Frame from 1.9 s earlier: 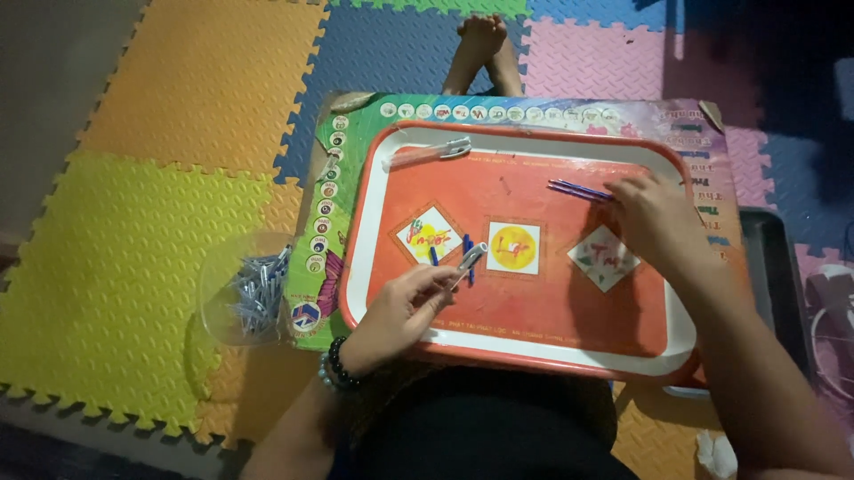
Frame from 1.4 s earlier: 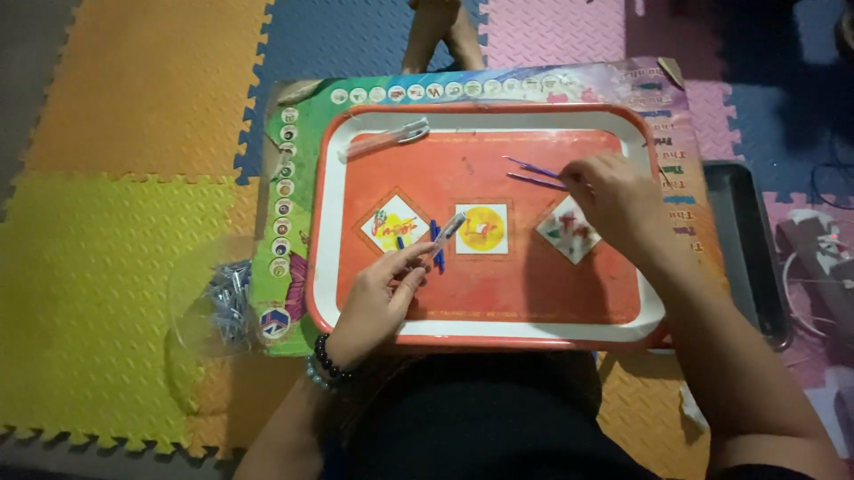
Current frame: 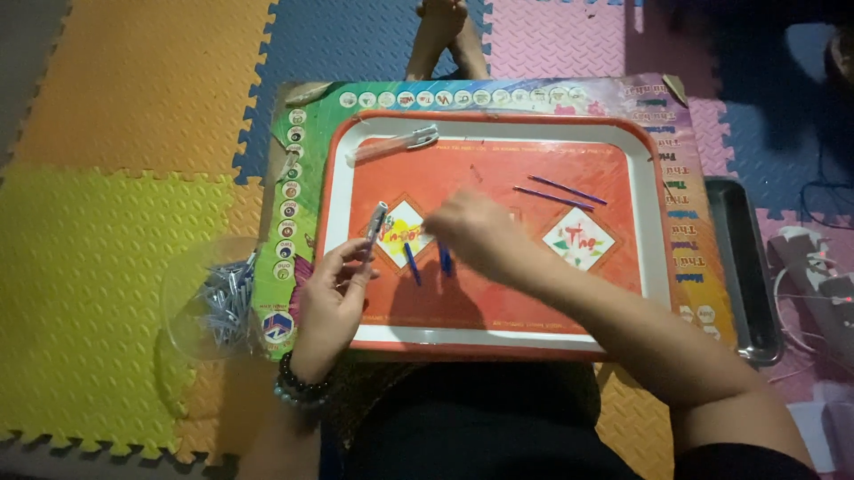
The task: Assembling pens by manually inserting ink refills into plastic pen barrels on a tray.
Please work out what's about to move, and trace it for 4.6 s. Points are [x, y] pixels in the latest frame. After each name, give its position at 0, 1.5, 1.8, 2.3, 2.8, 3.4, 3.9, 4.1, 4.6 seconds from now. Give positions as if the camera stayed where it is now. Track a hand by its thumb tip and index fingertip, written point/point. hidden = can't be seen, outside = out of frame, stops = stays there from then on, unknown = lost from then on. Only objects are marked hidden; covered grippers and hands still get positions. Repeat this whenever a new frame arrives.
clear pen barrel with white clip: [372, 235] [456, 273] [455, 276] [465, 278] [460, 286] [230, 267] hidden hidden hidden
clear pen barrel with white clip: [396, 148] [396, 148] [396, 148] [396, 148] [396, 148] [396, 148] [403, 152] [397, 158] [410, 178]
clear pen barrel with white clip: [392, 141] [392, 141] [392, 141] [392, 141] [392, 141] [392, 141] [392, 141] [393, 153] [401, 161]
blue pen plunger: [411, 264] [512, 238] [503, 250] [499, 260] [493, 267] hidden hidden hidden hidden
left hand: [366, 268]/[369, 241] [438, 300]/[451, 276] [432, 299]/[445, 278] [438, 302]/[451, 283] [432, 307]/[449, 289] [218, 297]/[219, 290] [360, 176]/[372, 149] [358, 184]/[368, 171] [379, 187]/[373, 187]
right hand: [432, 228]/[430, 229] [502, 251]/[518, 209] [510, 244]/[508, 226] [503, 261]/[498, 249] [501, 267]/[494, 259] [490, 214]/[491, 212] [480, 184]/[483, 184] [491, 202]/[491, 193] [522, 222]/[521, 218]

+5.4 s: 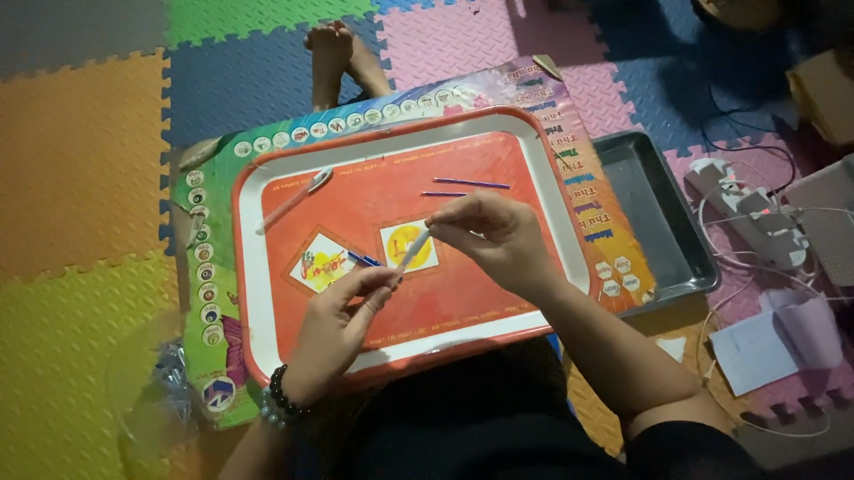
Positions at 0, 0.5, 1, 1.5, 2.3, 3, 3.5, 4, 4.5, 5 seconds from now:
clear pen barrel with white clip: [408, 257] [377, 263] [373, 264] [377, 265] [291, 277] [350, 280] [354, 278] [350, 283] [127, 341] hidden
blue ink refill: [451, 195] [454, 193] [457, 207] [439, 232] hidden hidden hidden hidden hidden hidden
blue pen plunger: [363, 259] [363, 259] [363, 259] [363, 259] [358, 251] [388, 217] [390, 233] [384, 248] [148, 299] hidden
blue pen plunger: [378, 265] [378, 265] [378, 265] [378, 265] [378, 265] [378, 265] [378, 265] [378, 265] [378, 265] [376, 211]
left hand: [390, 286]/[398, 267] [367, 298]/[375, 268] [363, 300]/[372, 273] [363, 300]/[376, 274] [303, 309]/[312, 283] [346, 312]/[358, 283] [348, 313]/[359, 285] [341, 321]/[354, 293] [147, 380]/[145, 356] [276, 228]/[288, 193]
right hand: [433, 229]/[435, 212] [480, 202]/[474, 194] [479, 212]/[479, 205] [464, 227]/[465, 223] [366, 262]/[367, 244] [393, 213]/[389, 181] [396, 231]/[393, 229] [387, 243]/[385, 242] [408, 128]/[399, 131] [372, 161]/[373, 161]

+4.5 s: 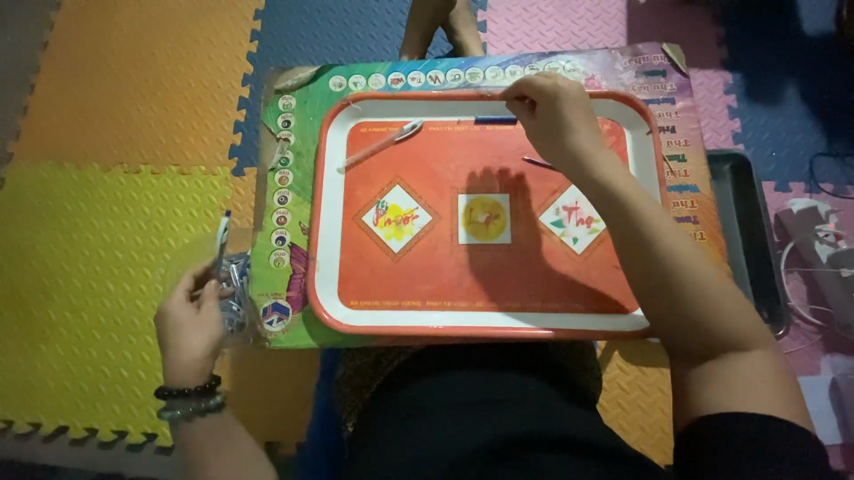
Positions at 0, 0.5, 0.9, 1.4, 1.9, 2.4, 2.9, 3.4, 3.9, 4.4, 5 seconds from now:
clear pen barrel with white clip: [380, 145] [382, 143] [438, 191] [455, 196] [458, 202] [447, 217] [463, 241] [416, 228] [426, 225] [447, 237] [450, 241]
blue ink refill: [544, 164] [544, 164] [544, 164] [544, 164] [544, 164] [525, 179] [498, 221] hidden hidden hidden hidden
blue pen plunger: [495, 120] [488, 123] [482, 125] [502, 128] [500, 127] [500, 127] [500, 127] [491, 140] [464, 187] [476, 208] [482, 214]
left hand: [214, 289]/[215, 266] [353, 173]/[373, 140] [421, 225]/[430, 201] [433, 233]/[441, 209] [436, 239]/[447, 217] [428, 248]/[441, 224] [434, 270]/[451, 248] [401, 261]/[411, 236] [407, 259]/[417, 235] [419, 270]/[433, 245] [416, 275]/[433, 252]
right hand: [516, 97]/[505, 98] [464, 125]/[466, 125] [474, 138]/[477, 121] [487, 154]/[490, 143] [546, 152]/[537, 142] [531, 180]/[527, 174] [509, 195]/[497, 204] [497, 127]/[503, 129] [475, 178]/[473, 172] [477, 202]/[476, 201] [489, 210]/[484, 204]

